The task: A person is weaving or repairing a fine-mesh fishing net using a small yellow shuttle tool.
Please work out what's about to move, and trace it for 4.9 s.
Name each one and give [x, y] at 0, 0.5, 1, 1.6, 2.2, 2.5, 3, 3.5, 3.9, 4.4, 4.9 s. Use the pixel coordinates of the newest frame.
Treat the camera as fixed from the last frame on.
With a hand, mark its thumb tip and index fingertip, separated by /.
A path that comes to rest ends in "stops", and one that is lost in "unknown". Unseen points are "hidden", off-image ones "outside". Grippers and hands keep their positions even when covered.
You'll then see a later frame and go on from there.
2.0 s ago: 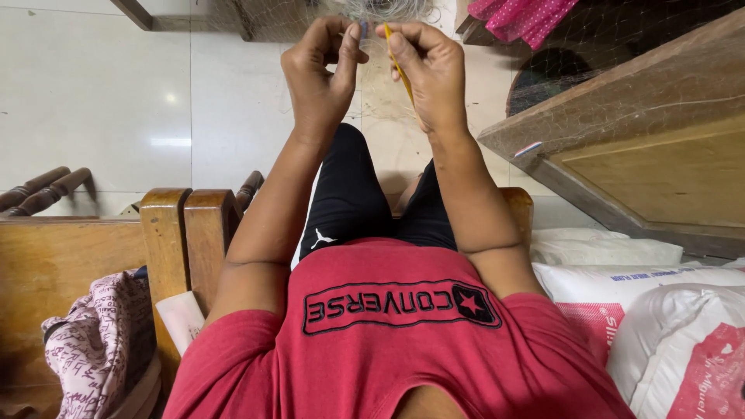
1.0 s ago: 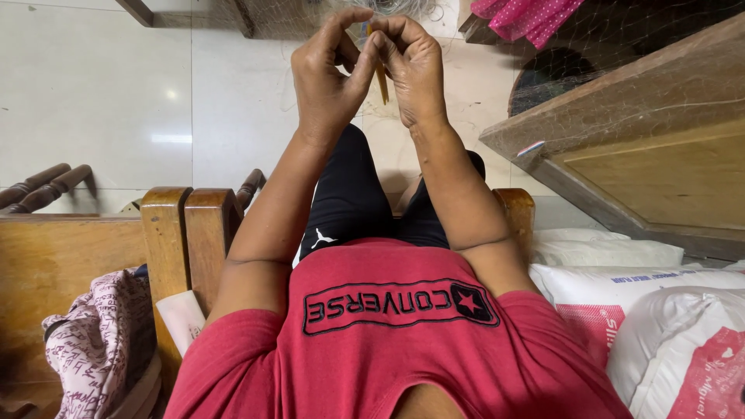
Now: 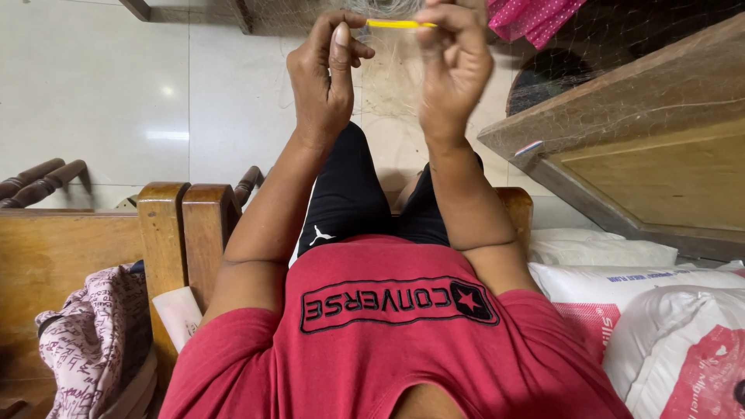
yellow netting shuttle: [404, 24] [468, 81] [469, 95] [418, 70] [415, 135] [410, 163] [403, 154] [367, 118] [364, 120] [397, 113] [418, 87]
fine-mesh nylon fishing net: [364, 31] [366, 26] [367, 25] [353, 40] [371, 40] [379, 38] [360, 23] [333, 8] [334, 11] [317, 15] [304, 23]
left hand: [341, 31]/[363, 24] [343, 27]/[370, 32] [339, 19]/[369, 32] [309, 11]/[353, 17] [344, 20]/[385, 23] [353, 22]/[376, 34] [332, 26]/[337, 5] [334, 7]/[315, 3] [356, 12]/outside [302, 51]/[290, 18] [279, 39]/outside
right hand: [422, 26]/[418, 20] [536, 87]/[538, 83] [468, 164]/[469, 163] [365, 83]/[383, 40] [416, 111]/[398, 93] [404, 133]/[385, 120] [393, 137]/[376, 111] [355, 118]/[340, 86] [356, 126]/[339, 95] [389, 108]/[378, 79] [409, 76]/[399, 48]

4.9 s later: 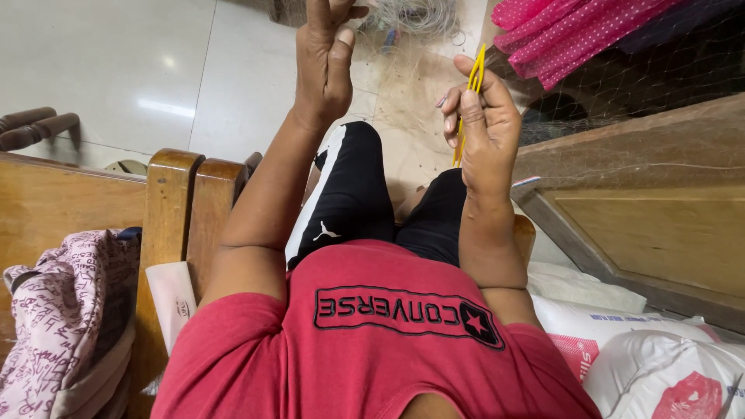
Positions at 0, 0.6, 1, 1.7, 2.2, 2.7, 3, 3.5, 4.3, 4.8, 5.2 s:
yellow netting shuttle: [469, 102] [461, 107] [458, 110] [500, 94] [505, 93] [505, 103] [493, 106] [470, 111] [461, 99] [467, 88] [471, 79]
fine-mesh nylon fishing net: [375, 21] [402, 26] [420, 24] [444, 65] [449, 60] [452, 60] [430, 67] [417, 71] [405, 72] [412, 73] [405, 74]
left hand: [346, 31]/outside [375, 47]/[395, 34] [461, 56]/outside [461, 107]/[467, 82] [460, 103]/[473, 98] [453, 112]/[485, 95] [421, 121]/[461, 89] [401, 114]/[450, 85] [388, 113]/[439, 78] [394, 115]/[447, 86] [387, 117]/[438, 83]
right hand: [465, 90]/[458, 63] [456, 97]/[449, 70] [454, 116]/[442, 88] [495, 96]/[488, 74] [499, 95]/[492, 75] [503, 94]/[492, 78] [488, 106]/[475, 96] [466, 114]/[453, 102] [459, 104]/[457, 81] unknown

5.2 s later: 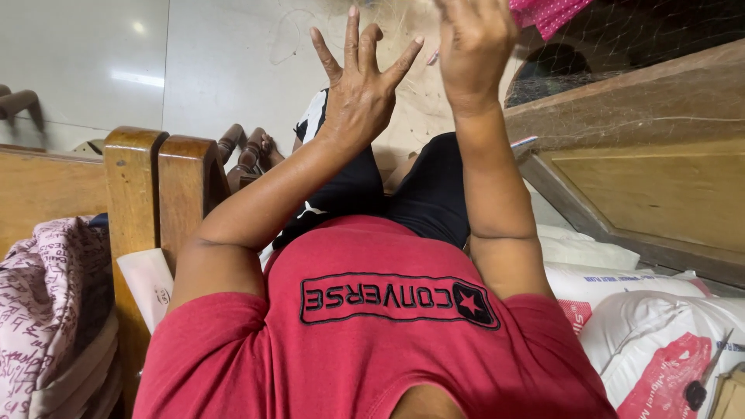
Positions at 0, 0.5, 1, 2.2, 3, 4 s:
yellow netting shuttle: [459, 32] [465, 17] outside [422, 98] [488, 89] [482, 44]
fine-mesh nylon fishing net: [383, 28] [384, 28] [395, 22] [385, 23] [460, 31] [412, 27]
left hand: [366, 81]/[422, 37] [368, 81]/[421, 39] [377, 85]/[427, 44] [374, 76]/[422, 34] [454, 70]/[465, 73] [396, 56]/[448, 41]
right hand: outside [460, 13]/[469, 0] [441, 15]/outside [423, 100]/[424, 95] [488, 91]/[491, 86] [479, 50]/[485, 46]

